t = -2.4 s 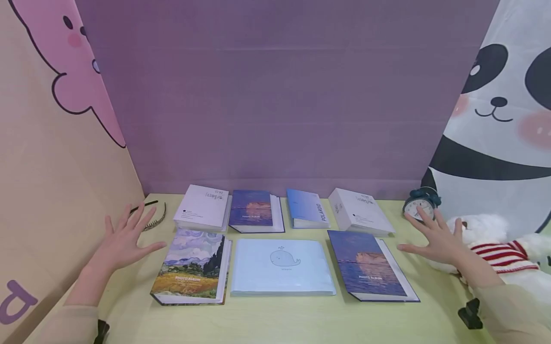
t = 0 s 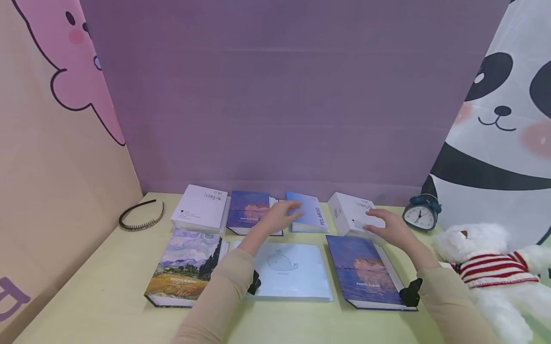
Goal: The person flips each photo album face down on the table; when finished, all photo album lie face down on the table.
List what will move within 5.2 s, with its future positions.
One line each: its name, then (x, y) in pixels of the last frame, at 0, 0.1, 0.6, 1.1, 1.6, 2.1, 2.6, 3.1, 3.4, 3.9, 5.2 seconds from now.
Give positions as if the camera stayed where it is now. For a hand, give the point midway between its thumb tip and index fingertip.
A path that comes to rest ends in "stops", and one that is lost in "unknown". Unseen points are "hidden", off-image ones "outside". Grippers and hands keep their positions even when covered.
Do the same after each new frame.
white photo album: (355, 214) (355, 214) (355, 214) (355, 214) (355, 213) (355, 212) (355, 208) (350, 203) (351, 200) (357, 200) (365, 204)
left hand: (313, 207) (318, 206) (339, 211) (353, 223) (356, 230) (355, 232) (348, 216) (353, 214) (352, 209) (356, 212) (362, 226)
right hand: (372, 218) (370, 218) (366, 217) (367, 225) (367, 228) (365, 227) (366, 217) (367, 212) (366, 204) (371, 201) (386, 204)

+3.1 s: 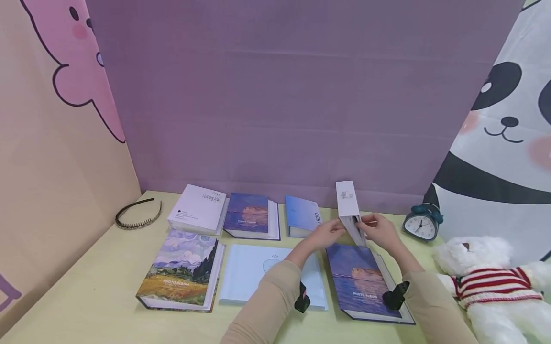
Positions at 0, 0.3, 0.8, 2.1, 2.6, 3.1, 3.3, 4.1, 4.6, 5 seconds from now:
white photo album: (350, 210) (350, 207) (356, 207) (365, 211) (361, 214) (359, 219) (357, 223) stops
left hand: (352, 221) (351, 215) (355, 218) (361, 233) (360, 239) (360, 240) (360, 241) (360, 238) (354, 230) (337, 220)
right hand: (366, 219) (366, 211) (371, 208) (387, 212) (391, 216) (394, 224) (391, 231) (393, 230) (389, 219) (360, 207)

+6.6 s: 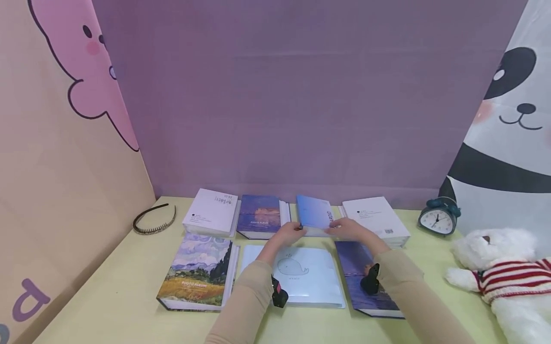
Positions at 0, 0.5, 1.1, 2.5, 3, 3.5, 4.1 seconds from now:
left hand: (314, 227) (313, 223) (310, 220) (311, 211) (321, 212) (326, 220) (324, 224)
right hand: (336, 226) (333, 225) (326, 222) (324, 207) (327, 205) (334, 205) (341, 211)

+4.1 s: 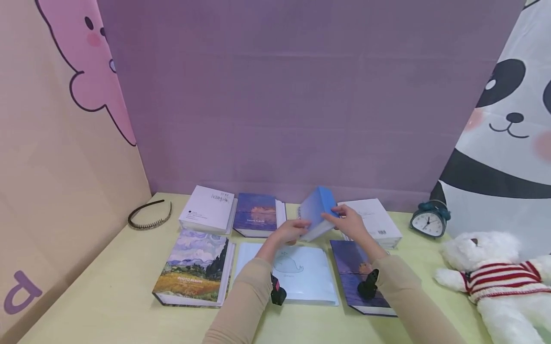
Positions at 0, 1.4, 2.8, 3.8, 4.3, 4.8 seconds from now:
left hand: (319, 224) (310, 226) (296, 211) (258, 211) (249, 214) (247, 216)
right hand: (336, 211) (343, 225) (327, 211) (286, 219) (280, 225) (282, 227)

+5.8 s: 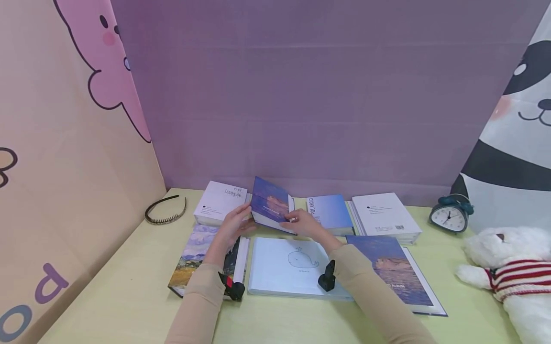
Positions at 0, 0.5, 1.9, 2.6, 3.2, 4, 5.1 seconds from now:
left hand: (263, 204) (266, 202) (267, 194) (269, 198) (272, 197) (274, 197) (283, 214)
right hand: (293, 219) (295, 219) (284, 210) (282, 203) (288, 204) (288, 199) (304, 205)

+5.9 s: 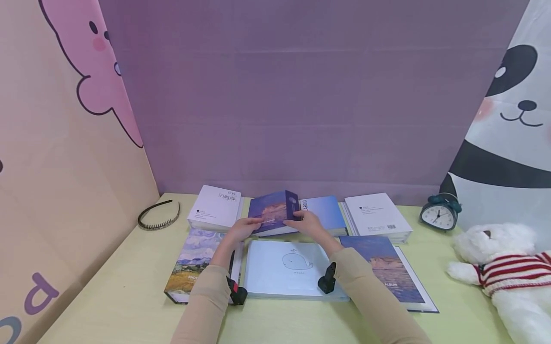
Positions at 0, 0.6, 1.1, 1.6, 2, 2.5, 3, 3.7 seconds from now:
left hand: (273, 220) (274, 222) (275, 222) (271, 219) (262, 210) (238, 201) (212, 199) (204, 208)
right hand: (300, 216) (298, 219) (297, 221) (298, 218) (290, 211) (274, 210) (254, 211) (241, 222)

